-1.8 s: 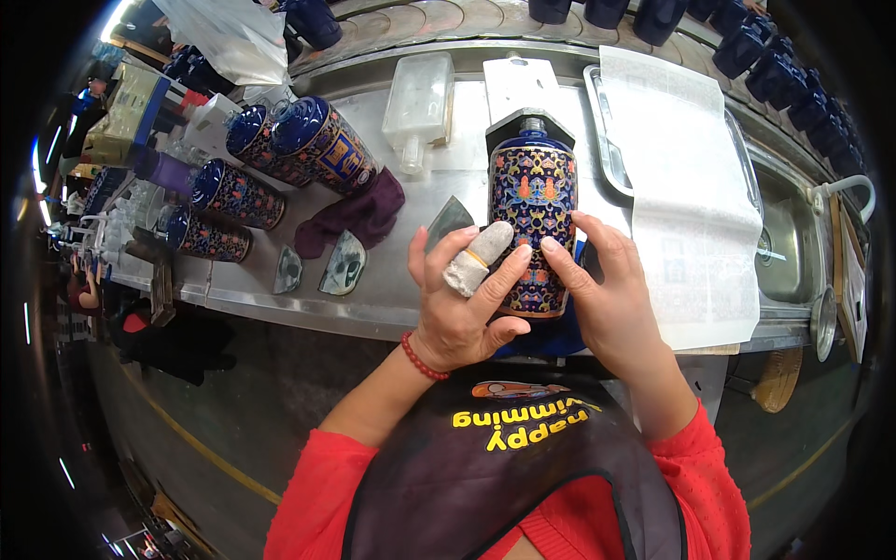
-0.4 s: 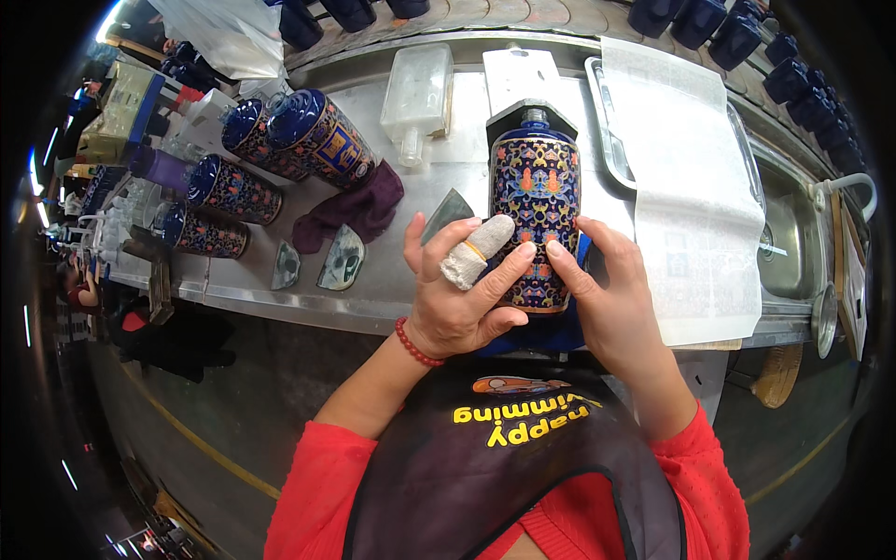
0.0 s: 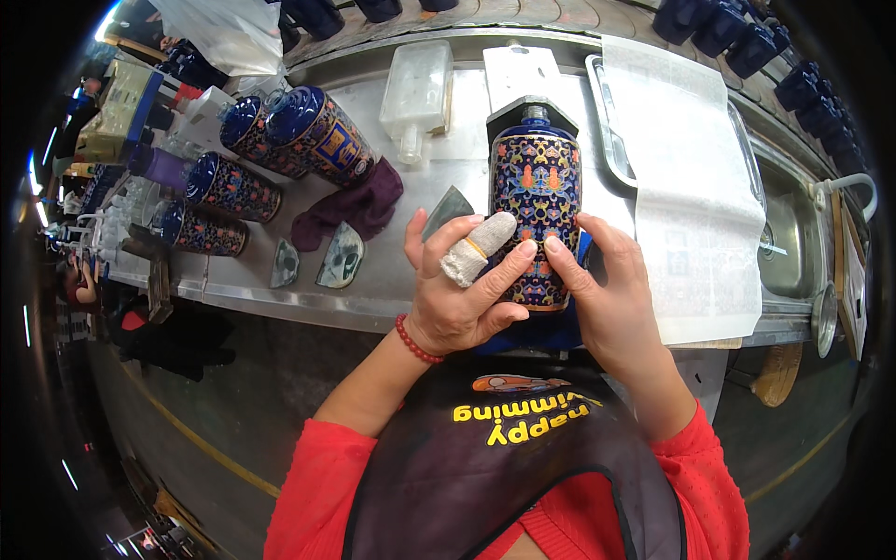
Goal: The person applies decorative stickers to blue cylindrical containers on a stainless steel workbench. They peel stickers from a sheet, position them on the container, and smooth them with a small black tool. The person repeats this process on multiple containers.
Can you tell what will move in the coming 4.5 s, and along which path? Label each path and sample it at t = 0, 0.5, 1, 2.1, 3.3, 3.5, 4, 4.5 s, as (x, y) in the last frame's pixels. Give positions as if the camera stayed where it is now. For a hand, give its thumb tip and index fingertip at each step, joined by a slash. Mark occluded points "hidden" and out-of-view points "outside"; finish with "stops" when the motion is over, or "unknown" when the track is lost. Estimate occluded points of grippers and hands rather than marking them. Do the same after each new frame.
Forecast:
black squeegee with pale edge: (594, 260) (593, 264) (595, 267) (591, 278) (590, 293) (588, 292) (562, 237) (630, 263)
left hand: (530, 316)/(528, 248) (529, 318)/(523, 248) (529, 322)/(525, 252) (528, 341)/(521, 265) (530, 363)/(521, 295) (532, 366)/(522, 295) (544, 372)/(542, 307) (549, 191)/(523, 103)
right hand: (581, 283)/(547, 241) (579, 287)/(547, 249) (579, 289)/(548, 252) (577, 300)/(546, 266) (586, 310)/(557, 280) (585, 311)/(556, 281) (553, 240)/(566, 216) (637, 246)/(636, 242)

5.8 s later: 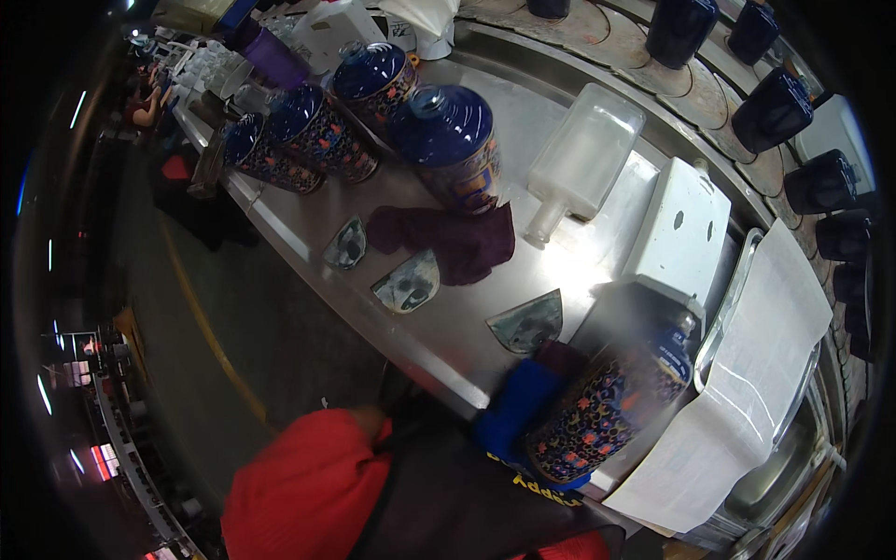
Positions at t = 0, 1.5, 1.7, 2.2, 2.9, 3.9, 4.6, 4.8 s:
black squeegee with pale edge: hidden (451, 314) (452, 313) (452, 313) (466, 310) (619, 425) (618, 417) (635, 411)
green fan-shaped scraper: (407, 284) (422, 271) (414, 259) (396, 240) (390, 265) stops
left hand: (400, 385)/(408, 395) (431, 293)/(414, 256) (417, 275)/(407, 251) (382, 241)/(379, 229) (476, 330)/(467, 285) (535, 449)/(553, 411) (549, 433)/(574, 395) (551, 428)/(575, 385)
right hand: (567, 436)/(566, 427) (471, 337)/(469, 297) (466, 382)/(458, 349) (491, 465)/(483, 451) (582, 473)/(587, 467) (632, 436)/(637, 432) (620, 403)/(638, 386) (617, 416)/(631, 428)

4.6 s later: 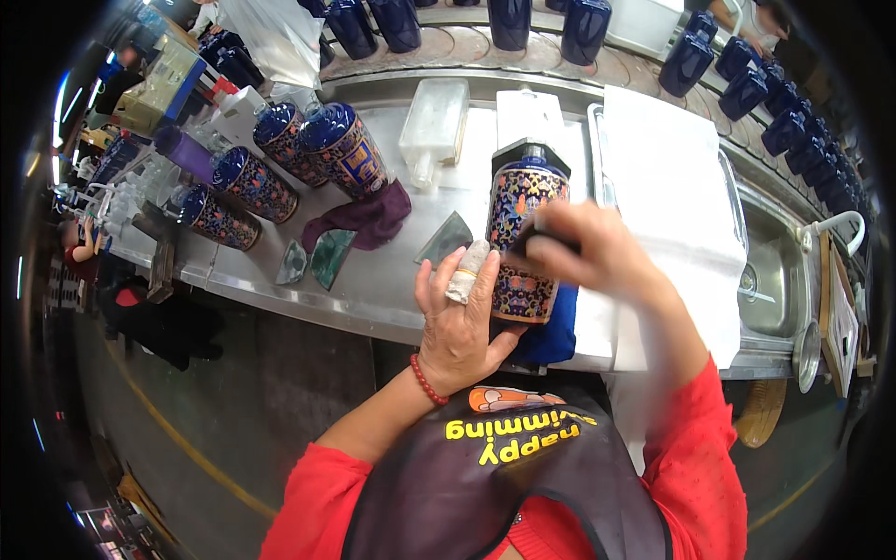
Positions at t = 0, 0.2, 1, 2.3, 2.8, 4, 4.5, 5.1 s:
black squeegee with pale edge: (535, 244) (545, 231) (582, 184) (593, 221) (524, 336) (535, 234) (550, 225) (554, 242)
left hand: (515, 331)/(496, 256) (516, 326)/(492, 249) (522, 326)/(492, 249) (538, 310)/(528, 204) (491, 270)/(488, 207) (518, 326)/(486, 245) (515, 325)/(495, 247) (517, 326)/(486, 246)
right hand: (537, 242)/(537, 218) (538, 249)/(548, 239) (566, 219)/(566, 197) (592, 218)/(589, 213) (554, 350)/(538, 344) (546, 253)/(540, 240) (544, 253)/(540, 224) (549, 245)/(544, 218)

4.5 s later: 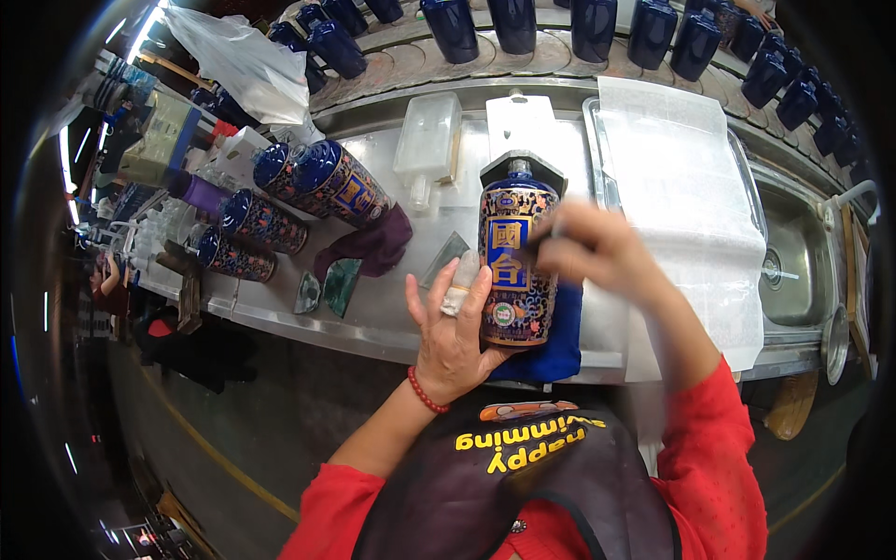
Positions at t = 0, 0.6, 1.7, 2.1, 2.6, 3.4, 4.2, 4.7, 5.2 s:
black squeegee with pale edge: (536, 246) (546, 262) (585, 221) hidden hidden hidden (576, 227) (569, 222) (545, 200)
left hand: (521, 342)/(489, 270) (521, 344)/(480, 269) (519, 319)/(491, 218) (531, 295)/(504, 198) (534, 299)/(507, 203) (520, 299)/(481, 189) (551, 303)/(532, 189) (519, 279)/(504, 191) (518, 289)/(495, 190)
right hand: (537, 274)/(529, 244) (543, 263)/(537, 235) (589, 235)/(577, 192) (563, 242)/(535, 201) (565, 245)/(534, 198) (581, 251)/(560, 192) (583, 251)/(573, 188) (568, 195)/(564, 191) (548, 175)/(552, 167)

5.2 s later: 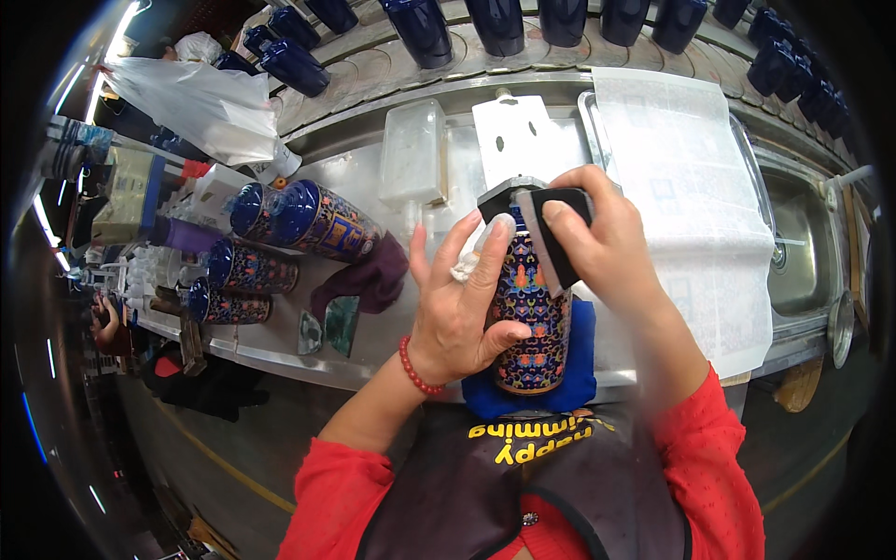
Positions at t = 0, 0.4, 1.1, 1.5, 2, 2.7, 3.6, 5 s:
black squeegee with pale edge: (554, 234) (591, 251) (586, 242) (542, 324) (594, 356) (595, 355) (538, 402) (577, 219)
left hand: (533, 341)/(499, 229) (541, 339)/(499, 232) (545, 329)/(529, 235) (508, 391)/(483, 296) (535, 423)/(519, 359) (535, 410)/(529, 368) (535, 365)/(514, 312) (543, 374)/(499, 312)
right hand: (557, 207)/(559, 192) (592, 225)/(586, 212) (586, 214)/(583, 204) (556, 343)/(542, 330) (587, 363)/(590, 341) (587, 357)/(592, 339) (558, 410)/(549, 407) (558, 290)/(558, 273)

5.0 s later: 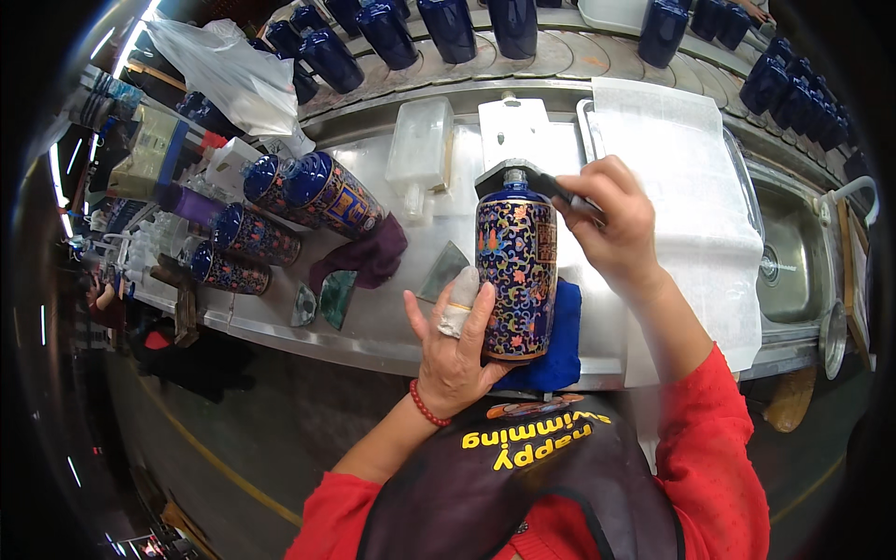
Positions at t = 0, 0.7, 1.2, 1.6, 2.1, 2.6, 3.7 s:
black squeegee with pale edge: (563, 195) (524, 239) (542, 229) (576, 259) (577, 270) (541, 339) (548, 320)
left hand: (528, 355)/(487, 283) (525, 356)/(487, 288) (520, 355)/(472, 282) (529, 359)/(491, 281) (529, 358)/(481, 283) (519, 354)/(472, 280) (509, 385)/(480, 264)
right hand: (544, 260)/(544, 242) (526, 238)/(531, 226) (542, 213)/(553, 208) (564, 239)/(566, 237) (569, 252)/(572, 245) (533, 344)/(529, 335) (562, 337)/(560, 326)

